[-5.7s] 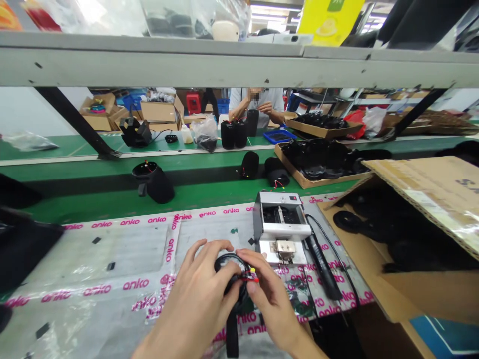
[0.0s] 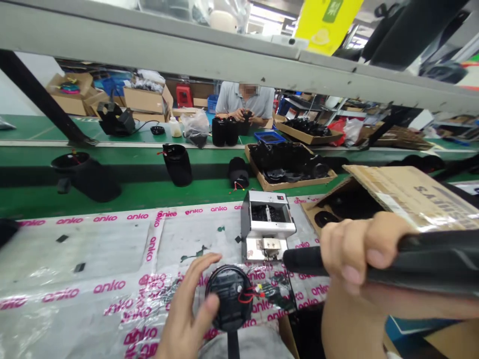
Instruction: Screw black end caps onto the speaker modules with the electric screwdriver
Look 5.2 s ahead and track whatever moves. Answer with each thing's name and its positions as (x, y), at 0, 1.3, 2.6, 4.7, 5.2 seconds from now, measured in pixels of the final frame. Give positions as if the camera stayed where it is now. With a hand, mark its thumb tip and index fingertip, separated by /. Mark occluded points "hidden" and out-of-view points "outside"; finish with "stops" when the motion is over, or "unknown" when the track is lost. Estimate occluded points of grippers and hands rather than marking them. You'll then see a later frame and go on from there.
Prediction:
black electric screwdriver: (397, 261) hidden (349, 257) (335, 331) (359, 298)
left hand: (222, 291)/(219, 262) (253, 324)/(221, 263) (248, 312)/(217, 265) (254, 309)/(217, 266) (250, 307)/(219, 267)

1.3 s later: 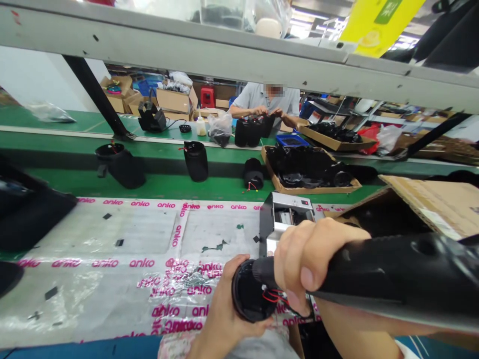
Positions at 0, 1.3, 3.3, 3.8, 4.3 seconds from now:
black electric screwdriver: hidden (415, 266) (382, 334) (414, 308) (442, 287)
left hand: (271, 323)/(242, 259) (266, 310)/(237, 260) (273, 308)/(239, 261) (268, 305)/(240, 261) (263, 312)/(238, 261)

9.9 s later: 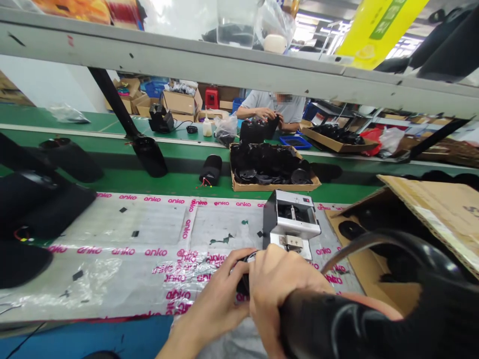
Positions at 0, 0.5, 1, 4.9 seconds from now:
black cylindrical speaker module with red wires: hidden (253, 278) (242, 294) (206, 229)
black electric screwdriver: hidden hidden (380, 272) (314, 253)

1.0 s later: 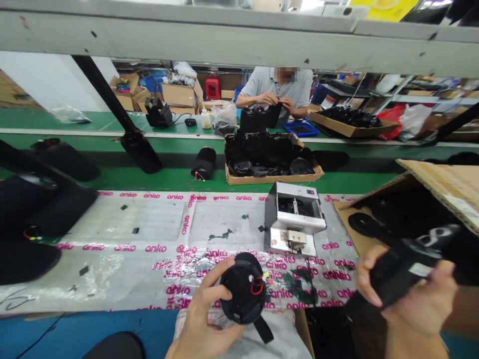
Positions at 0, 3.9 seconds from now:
black cylindrical speaker module with red wires: (243, 289) (205, 225)
black electric screwdriver: (394, 274) (320, 248)
right hand: (442, 259)/(367, 265) (317, 229)/(316, 219)

